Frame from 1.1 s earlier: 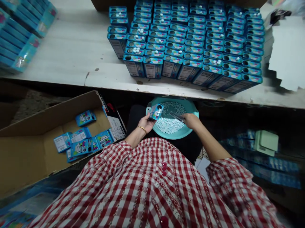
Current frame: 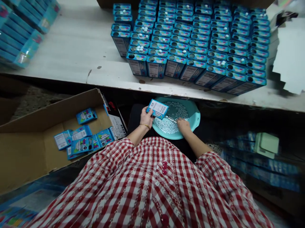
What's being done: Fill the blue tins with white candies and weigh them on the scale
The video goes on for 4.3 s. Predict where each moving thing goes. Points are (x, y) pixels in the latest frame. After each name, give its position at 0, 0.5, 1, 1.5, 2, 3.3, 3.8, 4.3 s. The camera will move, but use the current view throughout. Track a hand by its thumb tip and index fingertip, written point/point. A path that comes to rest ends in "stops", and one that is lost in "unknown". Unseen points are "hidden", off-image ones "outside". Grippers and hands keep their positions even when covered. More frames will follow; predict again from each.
blue candy tin: (158, 109) (154, 111) (157, 113) (158, 111) (111, 68) (119, 50) stops
blue candy tin: (86, 116) (86, 116) (86, 116) (86, 116) (86, 116) (91, 115) (88, 114) (77, 113)
narrow metal scoop: (172, 119) (172, 121) (171, 114) (171, 119) (165, 121) (170, 118) (168, 118) (184, 108)
left hand: (152, 109)/(149, 107) (148, 111)/(147, 110) (152, 112)/(152, 111) (154, 111)/(150, 109) (105, 102)/(102, 100) (96, 119)/(91, 112) (96, 119)/(91, 113) (86, 120)/(83, 103)
right hand: (178, 123)/(175, 123) (179, 125)/(175, 124) (180, 117)/(177, 118) (170, 118)/(170, 113) (115, 69)/(111, 57) (176, 125)/(178, 123) (174, 125)/(173, 122) (184, 117)/(182, 118)

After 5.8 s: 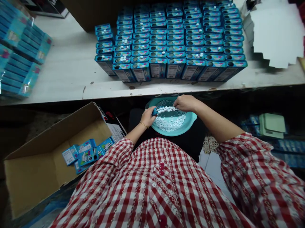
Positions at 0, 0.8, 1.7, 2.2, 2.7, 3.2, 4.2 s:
narrow metal scoop: (167, 110) (164, 112) (168, 113) (161, 112) (161, 118) (166, 121) (164, 111)
left hand: (156, 116)/(158, 108) (152, 115)/(150, 108) (153, 116)/(152, 108) (154, 117)/(156, 110) (151, 116)/(149, 109) (151, 115)/(148, 109) (154, 118)/(155, 110)
right hand: (177, 107)/(173, 108) (172, 116)/(170, 115) (178, 114)/(173, 115) (169, 110)/(169, 109) (169, 120)/(167, 118) (177, 123)/(171, 122) (175, 111)/(172, 112)

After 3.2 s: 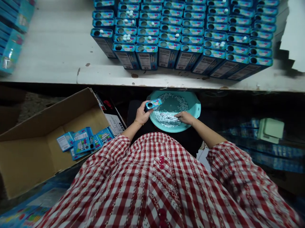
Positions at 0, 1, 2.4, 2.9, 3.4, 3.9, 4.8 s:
blue candy tin: (153, 104) (158, 108) (157, 108) (157, 108) (153, 107) (157, 110) (150, 104)
narrow metal scoop: (168, 117) (170, 108) (166, 109) (177, 107) (165, 118) (167, 113) (175, 113)
left hand: (153, 109)/(151, 102) (156, 112)/(157, 104) (156, 112)/(158, 104) (154, 112)/(155, 105) (152, 112)/(150, 104) (155, 114)/(156, 106) (139, 108)/(149, 100)
right hand: (179, 119)/(173, 118) (181, 108)/(178, 109) (178, 109)/(174, 111) (188, 108)/(183, 108) (174, 121)/(170, 120) (179, 115)/(174, 115) (183, 114)/(179, 114)

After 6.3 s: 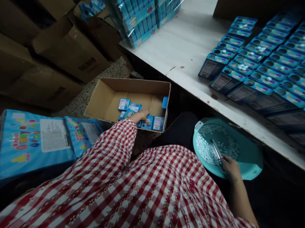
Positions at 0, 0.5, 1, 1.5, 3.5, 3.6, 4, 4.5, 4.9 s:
blue candy tin: (147, 122) (158, 108) (193, 158) (195, 139) (210, 134) (209, 133) (206, 129) (207, 129) (211, 132)
narrow metal scoop: (217, 151) (221, 149) (231, 147) (201, 144) (221, 158) (222, 155) (225, 143) (203, 146) (234, 151)
left hand: (147, 123)/(150, 118) (153, 108)/(154, 96) (187, 156)/(196, 153) (195, 141)/(193, 136) (205, 137)/(206, 128) (205, 137)/(206, 127) (204, 132)/(201, 123) (205, 132)/(202, 123) (205, 135)/(207, 127)
right hand: (221, 158)/(219, 155) (224, 156)/(222, 152) (236, 156)/(232, 156) (206, 153)/(205, 152) (231, 164)/(226, 163) unknown

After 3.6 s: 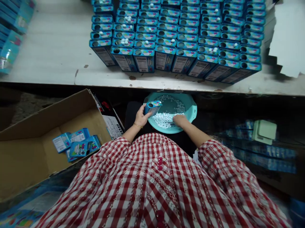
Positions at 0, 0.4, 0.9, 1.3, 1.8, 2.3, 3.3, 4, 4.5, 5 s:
blue candy tin: (152, 108) (148, 107) (150, 106) (152, 106) (162, 110) (151, 105) (158, 109) (153, 107) (152, 107) (156, 109)
narrow metal scoop: (175, 115) (172, 105) (161, 119) (172, 108) (168, 110) (164, 109) hidden (167, 108) (165, 120) (169, 115)
left hand: (151, 113)/(148, 105) (147, 110)/(143, 104) (148, 109)/(144, 103) (150, 111)/(148, 104) (157, 114)/(161, 107) (150, 110)/(147, 103) (155, 113)/(156, 106) (151, 113)/(149, 105) (150, 112)/(148, 105) (153, 114)/(153, 106)

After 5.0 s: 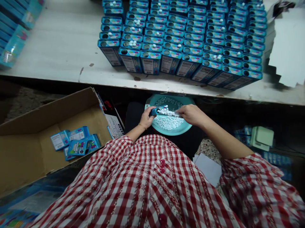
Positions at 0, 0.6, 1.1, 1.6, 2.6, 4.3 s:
blue candy tin: (158, 111) (157, 110) (154, 109) (158, 112) (160, 110) (115, 50)
narrow metal scoop: (170, 117) (176, 110) (166, 122) (168, 115) (180, 114) (168, 123)
left hand: (155, 115)/(156, 108) (153, 116)/(152, 108) (151, 114)/(150, 107) (155, 116)/(156, 109) (157, 115)/(156, 106) (117, 55)/(112, 46)

